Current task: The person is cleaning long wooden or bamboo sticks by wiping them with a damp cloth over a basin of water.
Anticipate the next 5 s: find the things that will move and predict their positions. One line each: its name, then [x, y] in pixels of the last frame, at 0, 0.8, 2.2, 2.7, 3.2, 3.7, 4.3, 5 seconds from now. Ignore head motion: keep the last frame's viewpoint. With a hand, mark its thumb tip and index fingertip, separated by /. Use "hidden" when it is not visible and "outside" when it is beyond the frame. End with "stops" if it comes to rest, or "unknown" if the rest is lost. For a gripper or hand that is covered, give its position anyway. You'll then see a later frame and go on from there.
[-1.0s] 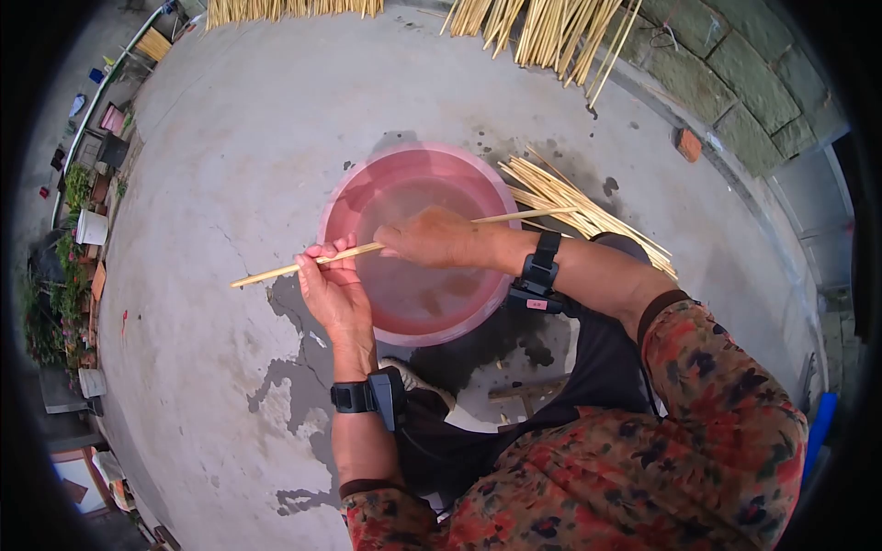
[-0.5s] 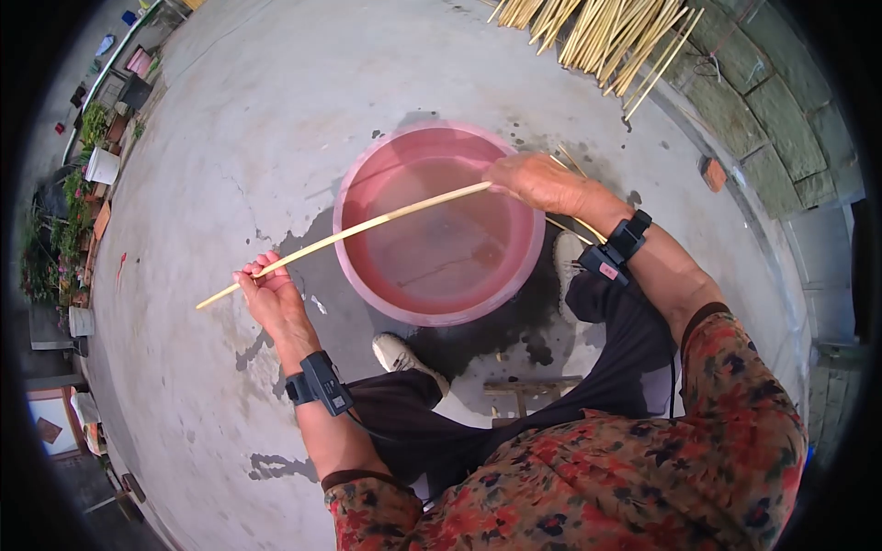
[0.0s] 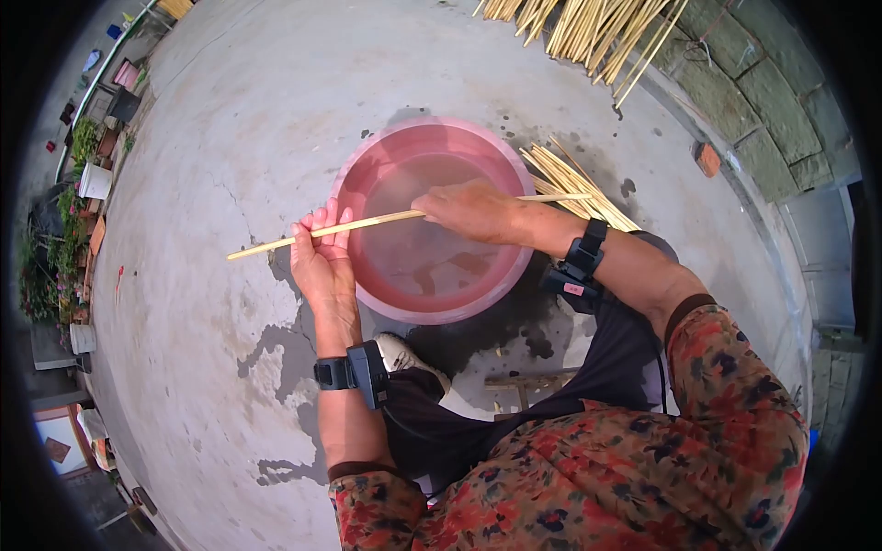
long thin bamboo stick: [402, 216] [366, 214] [330, 228] [302, 264] [332, 250] [342, 228] [328, 247] [360, 256]
left hand: [292, 223]/[311, 221] [321, 207]/[331, 199] [314, 208]/[335, 207] [273, 251]/[288, 241] [339, 237]/[342, 229] [312, 219]/[327, 213] [294, 227]/[311, 233] [348, 243]/[354, 236]
right hand: [436, 214]/[433, 208] [461, 196]/[453, 187] [418, 231]/[425, 246] [467, 205]/[465, 213] [446, 219]/[441, 231] [367, 227]/[360, 215] [423, 247]/[427, 246] [382, 224]/[378, 235]

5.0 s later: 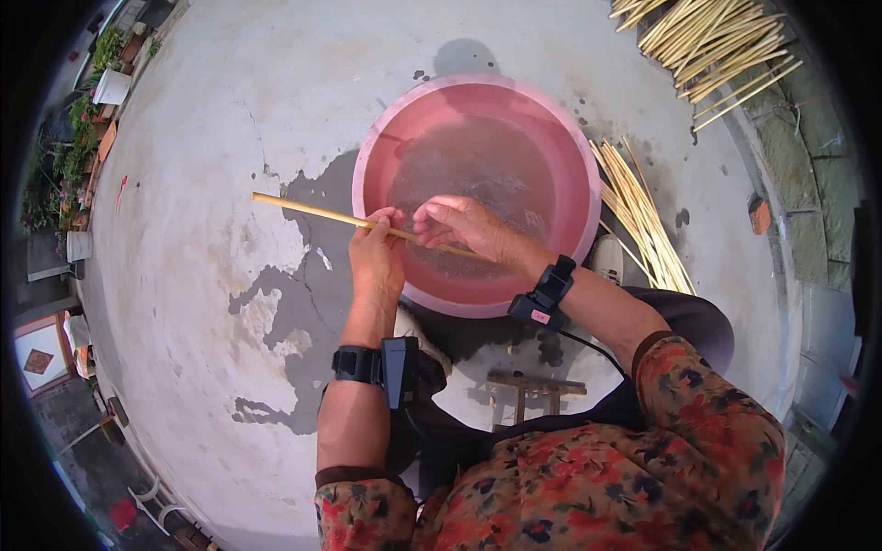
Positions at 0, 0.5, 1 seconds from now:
long thin bamboo stick: [393, 231] [416, 203] [460, 202]
left hand: [381, 213]/[390, 205] [335, 202]/[347, 198] [330, 194]/[342, 191]
right hand: [431, 205]/[423, 216] [404, 237]/[385, 223] [440, 216]/[431, 206]

